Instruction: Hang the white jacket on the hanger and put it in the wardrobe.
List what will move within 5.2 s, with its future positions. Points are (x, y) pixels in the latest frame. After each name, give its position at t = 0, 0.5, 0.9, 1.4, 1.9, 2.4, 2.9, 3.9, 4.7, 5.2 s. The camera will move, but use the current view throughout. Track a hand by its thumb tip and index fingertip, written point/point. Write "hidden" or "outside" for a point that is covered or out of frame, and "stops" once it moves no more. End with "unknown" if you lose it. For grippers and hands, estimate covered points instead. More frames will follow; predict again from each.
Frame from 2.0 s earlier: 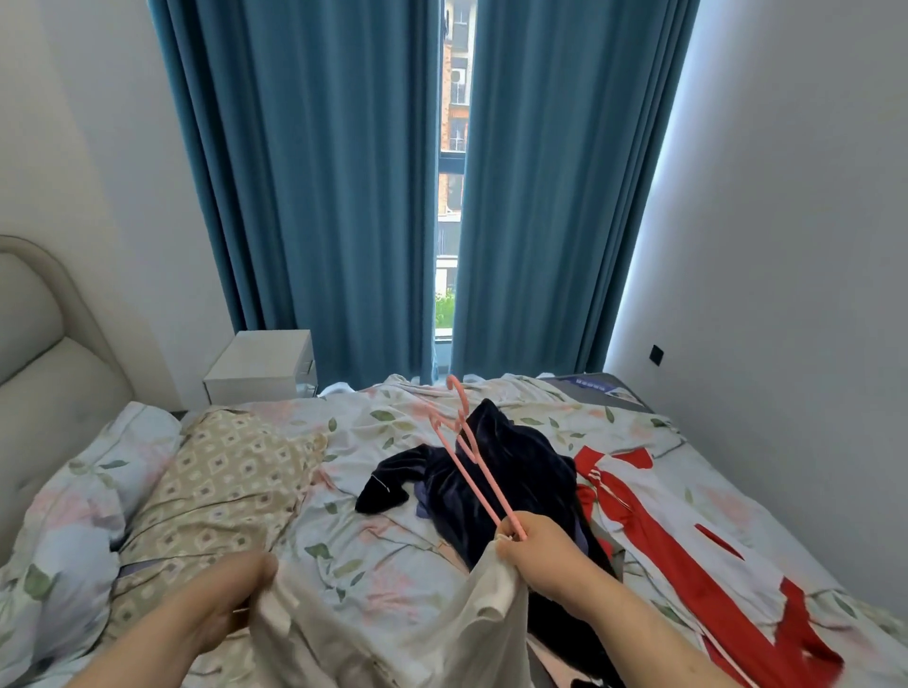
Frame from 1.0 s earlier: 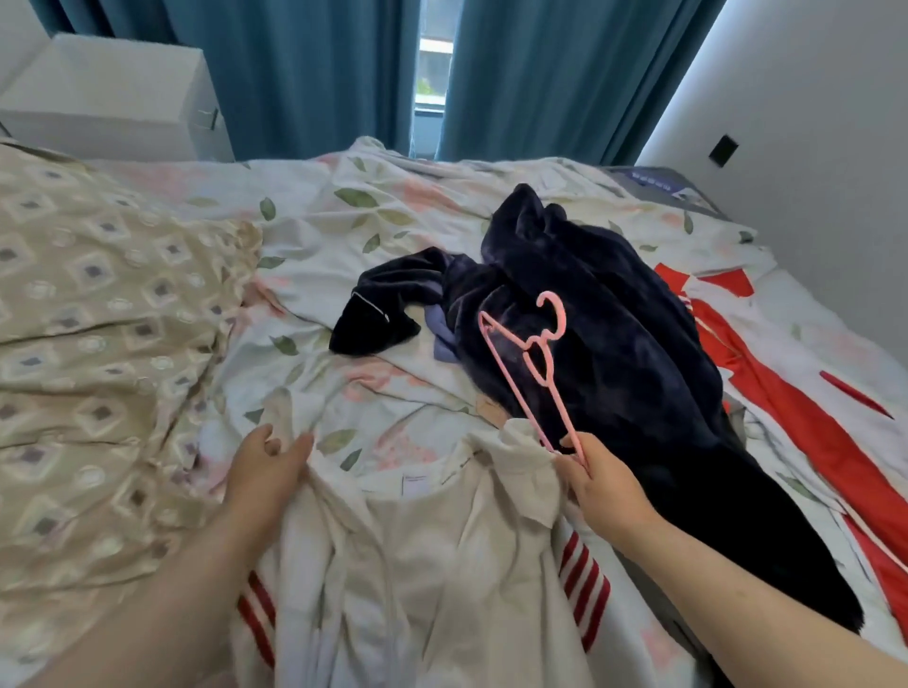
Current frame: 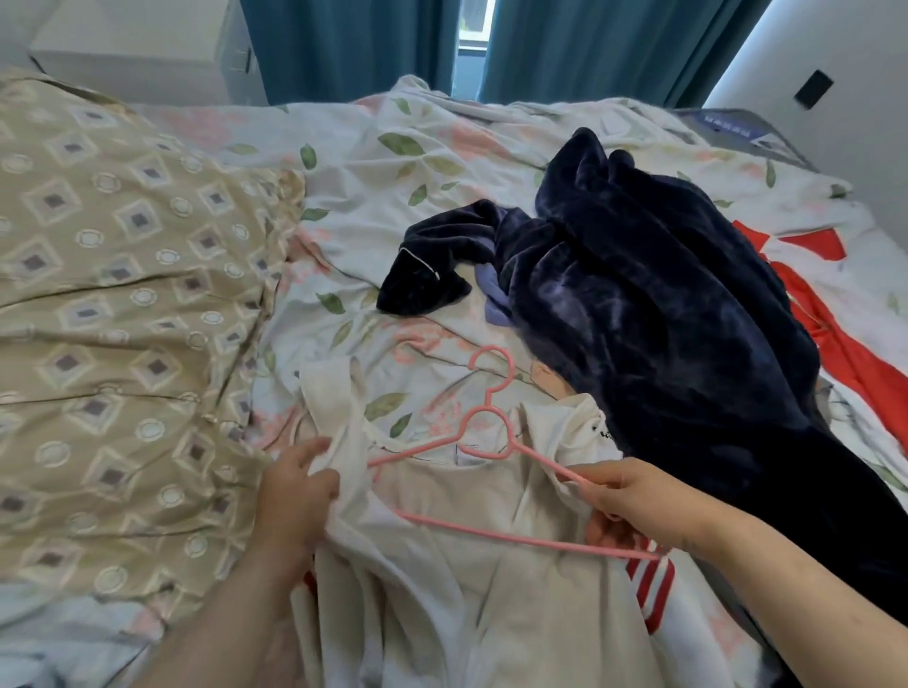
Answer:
white zip jacket with red stripes: (475, 567) (473, 578) (507, 565) (504, 581) (471, 564) (468, 565) (463, 537) (432, 413) (423, 433) (437, 479)
pink plastic hanger: (482, 468) (448, 472) (449, 463) (473, 471) (474, 461) (488, 468) (471, 421) (440, 304) (447, 297) (446, 311)
left hand: (334, 485)/(336, 441) (441, 560)/(438, 518) (452, 515)/(445, 525) (501, 544)/(494, 544) (372, 493)/(344, 482) (387, 473)/(360, 443) (405, 447)/(375, 455) (391, 324)/(365, 336) (391, 322)/(365, 332) (396, 568)/(393, 555)
right hand: (571, 483)/(553, 496) (582, 492)/(565, 485) (718, 444)/(703, 437) (555, 468)/(543, 477) (530, 498)/(545, 505) (553, 516)/(534, 506) (503, 449)/(509, 452) (467, 333)/(478, 329) (471, 338)/(485, 326) (460, 531)/(474, 528)

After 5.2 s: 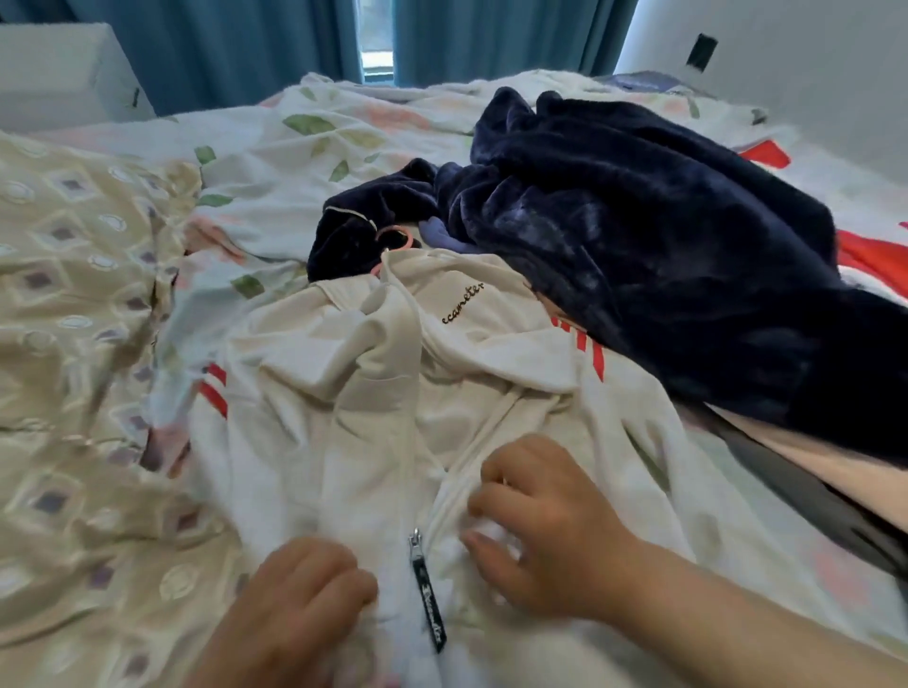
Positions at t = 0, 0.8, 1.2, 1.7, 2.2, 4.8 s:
white zip jacket with red stripes: (418, 454) (452, 473) (425, 594) (427, 568) (397, 544) hidden
left hand: (378, 593)/(374, 577) (357, 661)/(351, 655) outside outside outside unknown
right hand: (467, 519)/(486, 509) (568, 660)/(532, 647) outside outside (418, 545)/(409, 565) unknown

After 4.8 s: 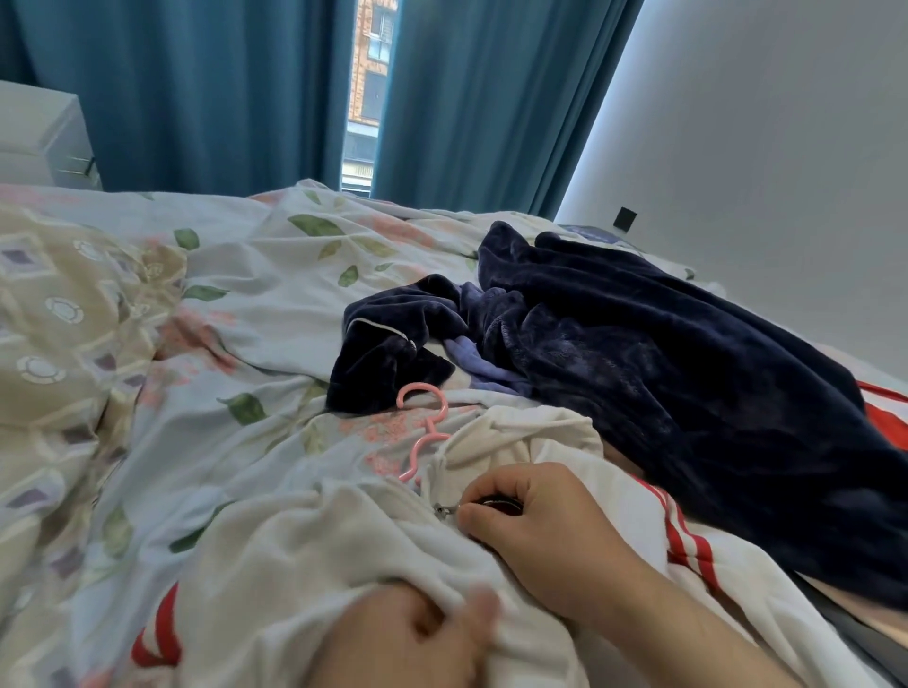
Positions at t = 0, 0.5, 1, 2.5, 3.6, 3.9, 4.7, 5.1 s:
white zip jacket with red stripes: hidden (411, 590) (437, 614) outside hidden hidden hidden hidden
pink plastic hanger: (426, 447) (426, 447) (426, 447) outside hidden hidden hidden hidden

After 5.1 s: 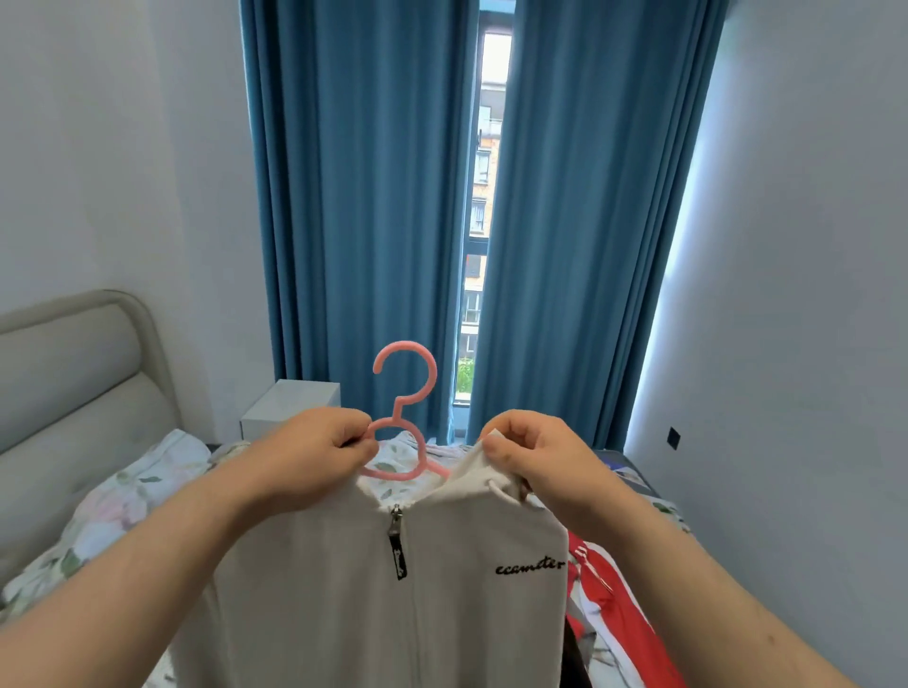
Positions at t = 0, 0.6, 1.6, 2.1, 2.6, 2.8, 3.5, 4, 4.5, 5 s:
white zip jacket with red stripes: (390, 603) (372, 604) (398, 597) (398, 601) (415, 620) (425, 605) (397, 643) (361, 667) outside hidden
pink plastic hanger: (397, 450) (389, 429) (405, 445) (413, 437) (410, 488) (435, 471) (390, 480) (352, 490) outside hidden
left hand: (370, 440)/(343, 461) (364, 415)/(336, 441) (385, 427)/(361, 454) (367, 432)/(362, 482) (317, 435)/(313, 481) (342, 492)/(365, 475) (361, 504)/(360, 504) (318, 528)/(323, 511) outside unknown
right hand: (480, 434)/(475, 451) (499, 469)/(451, 445) (443, 448)/(430, 446) (427, 435)/(454, 464) (431, 480)/(450, 494) (451, 471)/(473, 494) (404, 480)/(416, 515) (401, 516)/(429, 525) outside outside

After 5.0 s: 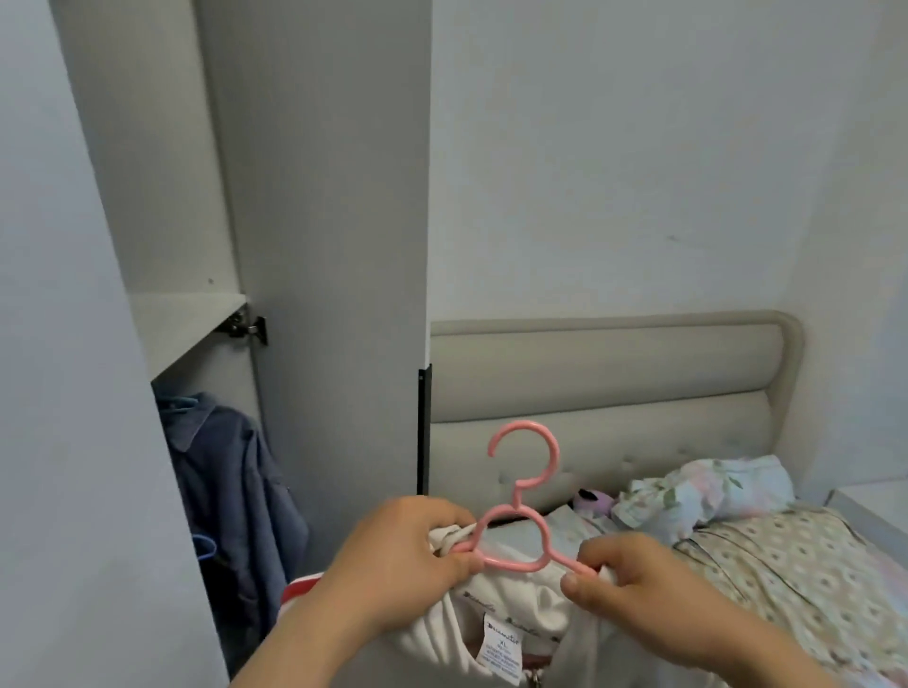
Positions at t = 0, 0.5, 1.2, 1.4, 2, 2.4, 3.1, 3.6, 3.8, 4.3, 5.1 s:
white zip jacket with red stripes: (490, 645) outside (355, 603) (352, 574) (315, 475) (301, 490) (328, 572) (323, 579) (317, 572) (307, 561) (199, 474)
pink plastic hanger: (512, 539) (403, 540) (357, 483) (349, 463) (321, 435) (302, 458) (298, 514) (288, 516) (285, 512) (284, 499) (196, 416)
left hand: (482, 560)/(484, 536) (375, 576)/(370, 542) (335, 505)/(318, 469) (331, 482)/(315, 449) (303, 444)/(291, 434) (288, 469)/(278, 465) (289, 531)/(278, 523) (264, 536)/(272, 531) (262, 530)/(270, 529) (266, 509)/(267, 511) (118, 402)/(79, 379)
right hand: (557, 576)/(590, 599) (462, 565)/(489, 581) (407, 506)/(426, 523) (395, 481)/(411, 496) (353, 447)/(362, 447) (331, 463)/(340, 466) (327, 515)/(334, 517) (333, 511)/(346, 514) (331, 507)/(351, 508) (322, 493)/(339, 498) (237, 424)/(243, 430)

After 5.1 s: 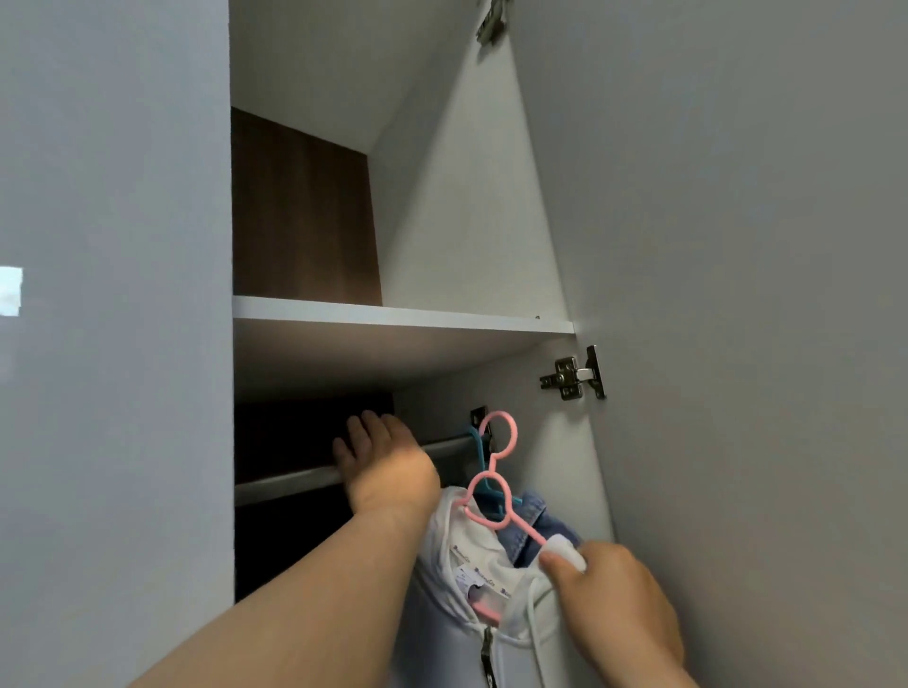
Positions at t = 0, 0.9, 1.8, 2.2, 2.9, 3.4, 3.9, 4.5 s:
white zip jacket with red stripes: (475, 617) (466, 592) (475, 590) (481, 588) (479, 583) (479, 586) (485, 607) (481, 631)
pink plastic hanger: (488, 502) (458, 482) (464, 475) (463, 473) (461, 465) (467, 491) (464, 501) (461, 502)
left hand: (402, 451)/(379, 416) (392, 455)/(382, 445) (388, 452)/(382, 443) (387, 452)/(382, 443) (389, 451)/(384, 442) (387, 453)/(386, 442) (396, 457)/(383, 446) (392, 461)/(373, 444)
right hand: (546, 538)/(568, 564) (512, 502)/(531, 525) (518, 488)/(535, 509) (514, 479)/(530, 492) (510, 469)/(535, 486) (524, 481)/(524, 487) (508, 518)/(524, 504) (525, 535)/(541, 542)

